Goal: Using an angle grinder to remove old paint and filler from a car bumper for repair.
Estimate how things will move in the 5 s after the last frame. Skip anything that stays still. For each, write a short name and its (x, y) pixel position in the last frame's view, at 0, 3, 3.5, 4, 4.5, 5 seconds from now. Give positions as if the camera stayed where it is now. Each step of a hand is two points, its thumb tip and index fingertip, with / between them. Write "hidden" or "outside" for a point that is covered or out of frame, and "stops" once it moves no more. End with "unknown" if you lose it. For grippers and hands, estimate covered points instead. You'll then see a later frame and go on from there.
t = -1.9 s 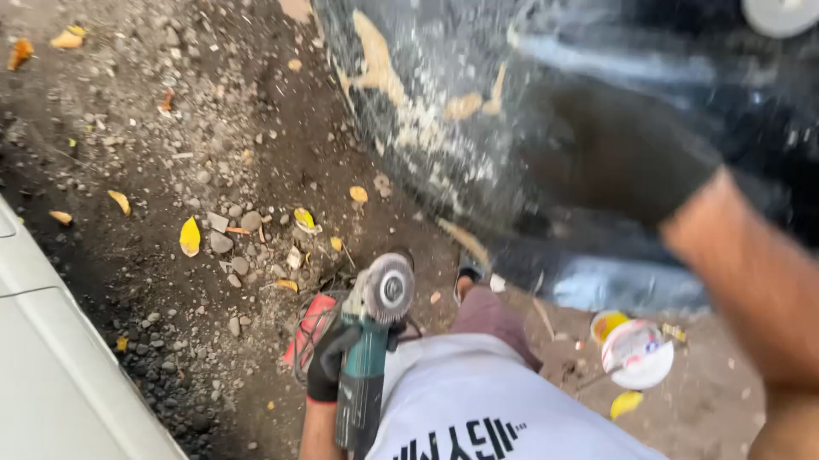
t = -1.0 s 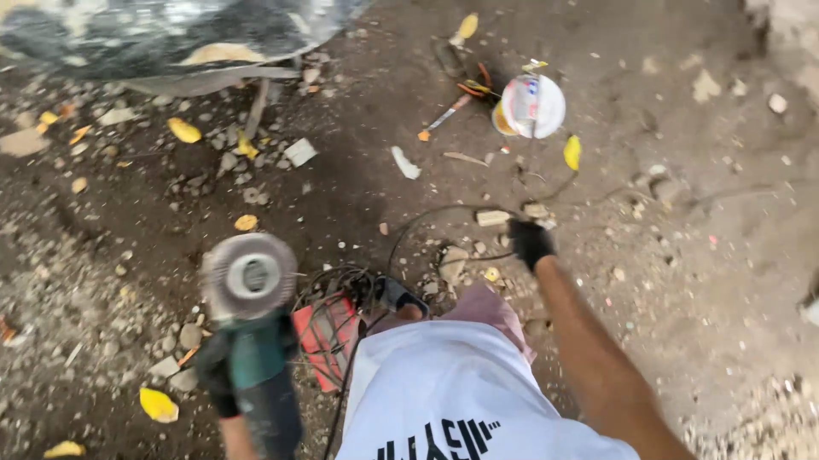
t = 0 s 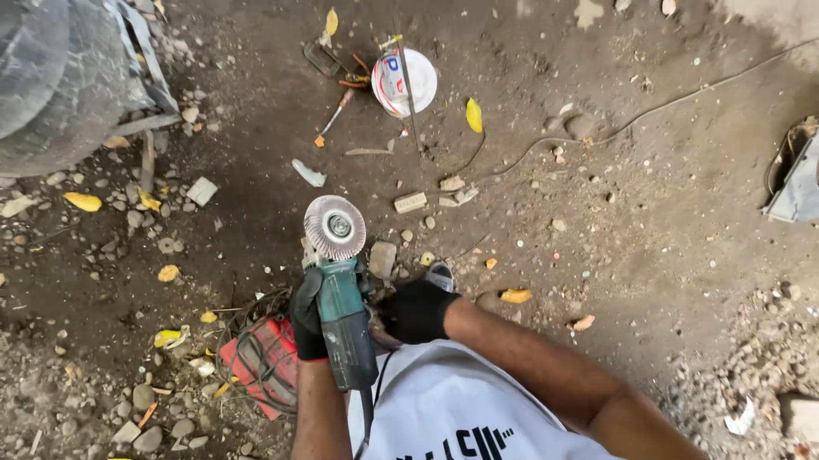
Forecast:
teal angle grinder: (340, 296) hidden (335, 154) (252, 54) (247, 50) (274, 24)
black grinder power cord: (383, 368) (372, 242) hidden hidden hidden hidden
right hand: (391, 324)/(391, 320) (401, 173)/(403, 167) (337, 173)/(336, 153) (238, 84)/(226, 46) (244, 30)/(243, 29) (246, 24)/(252, 9)

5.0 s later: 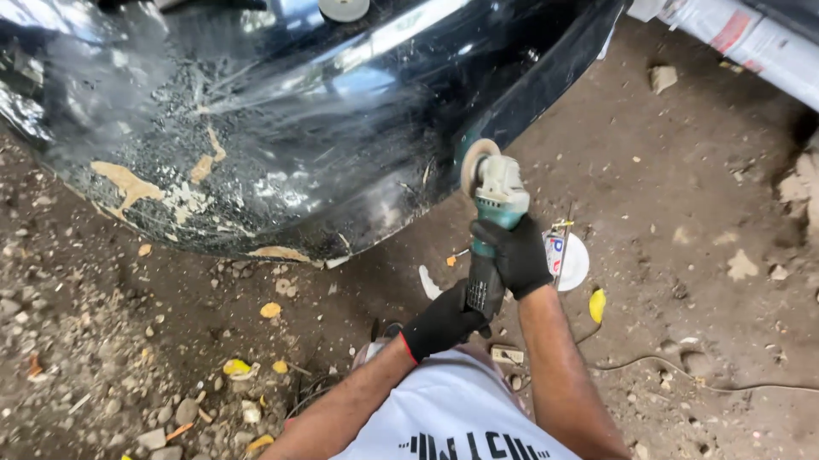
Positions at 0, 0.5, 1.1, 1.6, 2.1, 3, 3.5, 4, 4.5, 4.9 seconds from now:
teal angle grinder: (493, 227) (469, 228) (467, 224) (467, 221) (471, 199) (452, 211) (442, 207) stops
left hand: (482, 316)/(488, 296) (481, 290)/(487, 266) (483, 283)/(483, 256) (486, 286)/(490, 269) (360, 164)/(338, 133) (338, 106)/(302, 71) (340, 108)/(302, 73) (346, 113)/(307, 73) stops
right hand: (479, 227)/(483, 215) (454, 251)/(480, 227) (452, 247)/(477, 223) (459, 239)/(483, 213) (462, 223)/(484, 197) (448, 231)/(469, 205) (437, 234)/(458, 206) (438, 237)/(458, 207) (434, 227)/(451, 197) (436, 231)/(460, 204)

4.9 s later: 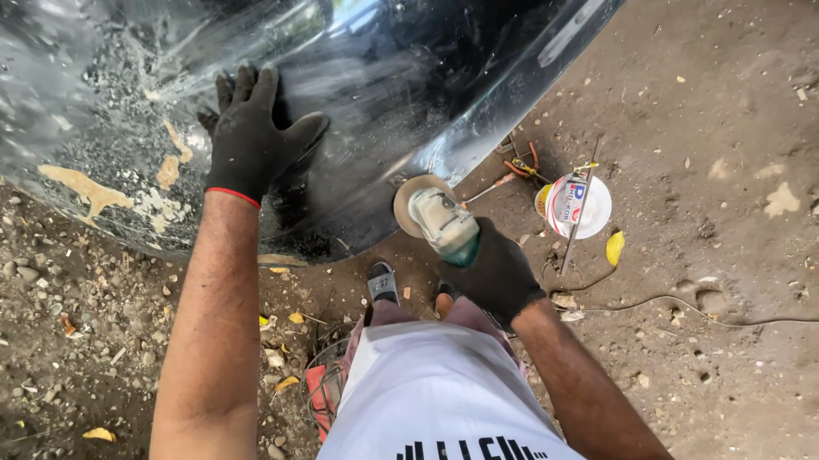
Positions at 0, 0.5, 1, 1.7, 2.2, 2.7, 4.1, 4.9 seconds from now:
teal angle grinder: (447, 231) (471, 218) (480, 207) (479, 195) (436, 238) (431, 226) (457, 222) (474, 186)
left hand: (323, 124)/(269, 67) (314, 136)/(274, 75) (297, 141)/(275, 81) (292, 139)/(274, 80) (296, 137)/(276, 77) (298, 130)/(278, 75) (291, 133)/(275, 77) (284, 137)/(266, 79)
right hand: (439, 267)/(467, 226) (458, 248)/(485, 218) (462, 239)/(494, 210) (467, 229)/(500, 197) (435, 274)/(451, 237) (425, 266)/(445, 231) (452, 255)/(470, 225) (460, 220)/(487, 192)

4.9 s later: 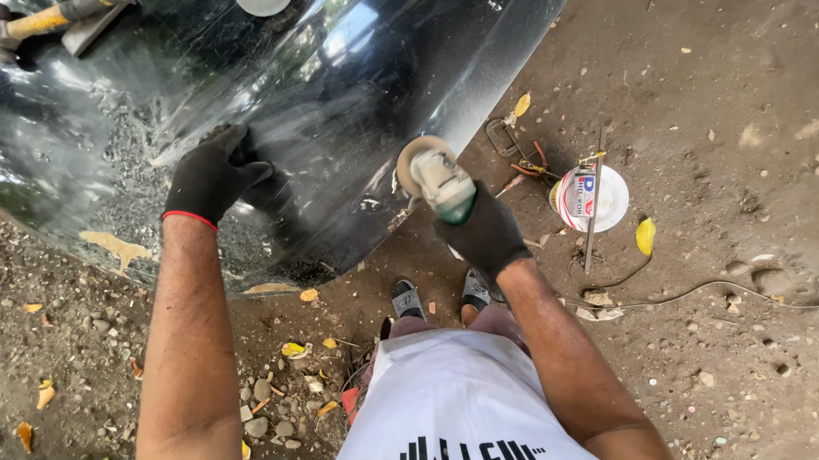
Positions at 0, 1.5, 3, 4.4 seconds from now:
teal angle grinder: (445, 190) (420, 244) (407, 277) (461, 220)
right hand: (435, 225)/(460, 194) (419, 274)/(437, 241) (417, 308)/(426, 269) (453, 253)/(471, 221)

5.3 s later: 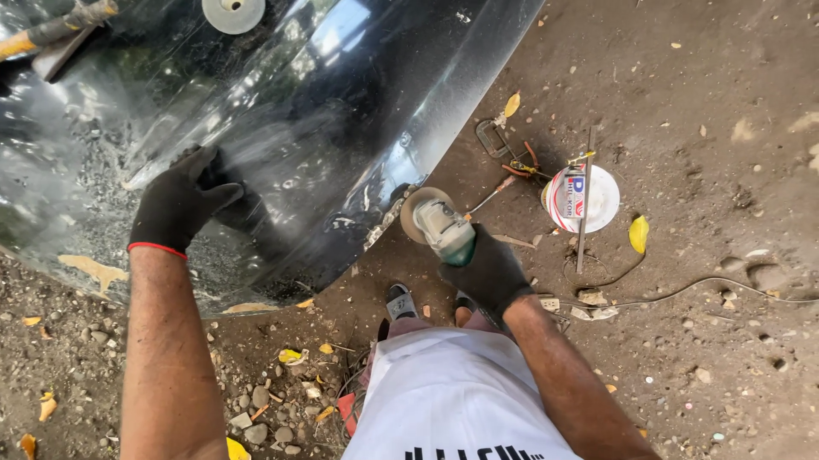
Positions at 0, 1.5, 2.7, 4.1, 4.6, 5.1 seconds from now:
teal angle grinder: (447, 234) (455, 222) (435, 243) (411, 258) (390, 269) (396, 269)
right hand: (443, 267)/(462, 233) (450, 251)/(467, 222) (431, 279)/(446, 245) (412, 288)/(424, 254) (394, 307)/(404, 266) (396, 299)/(411, 264)

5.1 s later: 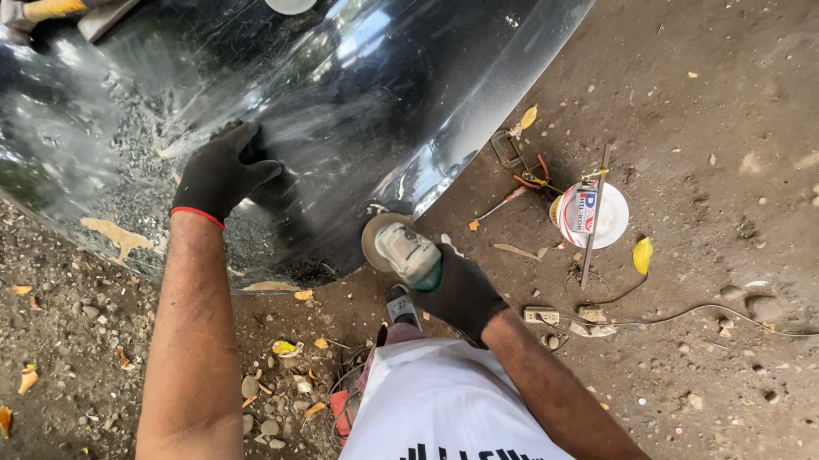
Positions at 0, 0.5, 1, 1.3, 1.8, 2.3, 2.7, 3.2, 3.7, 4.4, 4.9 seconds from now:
teal angle grinder: (412, 258) (410, 257) (389, 250) (436, 216) (428, 251) (473, 220) (502, 214) (484, 224) (431, 270) (397, 282) (386, 287)
left hand: (273, 172)/(252, 122) (275, 167)/(251, 119) (274, 170)/(253, 121) (274, 171)/(254, 122) (276, 166)/(255, 118) (273, 166)/(253, 118) (271, 166)/(251, 116) (329, 218)/(306, 188) (253, 195)/(214, 155) (244, 128)/(209, 81) (271, 136)/(261, 73)
right hand: (410, 288)/(427, 255) (410, 291)/(425, 256) (399, 282)/(410, 247) (426, 255)/(448, 221) (424, 291)/(440, 251) (459, 258)/(474, 225) (484, 247)/(505, 220) (474, 260)/(496, 225) (429, 301)/(444, 265) (375, 309)/(410, 285) (360, 319)/(397, 291)

